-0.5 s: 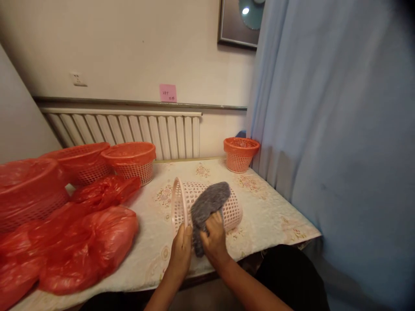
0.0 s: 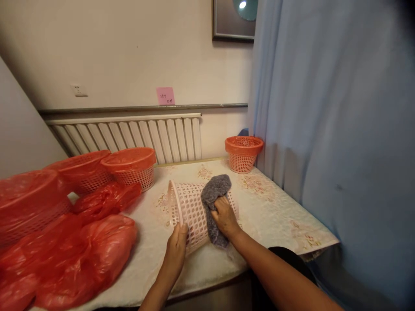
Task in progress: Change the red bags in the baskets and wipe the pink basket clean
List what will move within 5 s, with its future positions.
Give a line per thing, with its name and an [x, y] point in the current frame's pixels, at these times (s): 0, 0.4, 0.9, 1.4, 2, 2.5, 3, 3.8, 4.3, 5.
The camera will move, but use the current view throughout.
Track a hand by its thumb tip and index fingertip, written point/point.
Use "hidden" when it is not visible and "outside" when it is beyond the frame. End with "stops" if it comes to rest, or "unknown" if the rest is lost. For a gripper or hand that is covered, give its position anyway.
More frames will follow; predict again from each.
gray cleaning cloth: [215, 203] [221, 198] [197, 211] [226, 203] [221, 202] [199, 208] [226, 200] [217, 202] [201, 212] [222, 204]
left hand: [186, 223]/[191, 228] [193, 234]/[196, 228] [191, 231]/[196, 233] [185, 224]/[192, 229] [182, 218]/[190, 223] [185, 224]/[191, 227] [183, 226]/[190, 230] [185, 229]/[191, 231] [183, 230]/[191, 231] [183, 241]/[191, 245]
right hand: [215, 208]/[212, 210] [221, 196]/[220, 198] [195, 234]/[189, 233] [229, 193]/[228, 195] [223, 195]/[222, 195] [199, 226]/[195, 224] [230, 191]/[228, 192] [221, 197]/[219, 195] [202, 225]/[198, 221] [229, 192]/[228, 193]

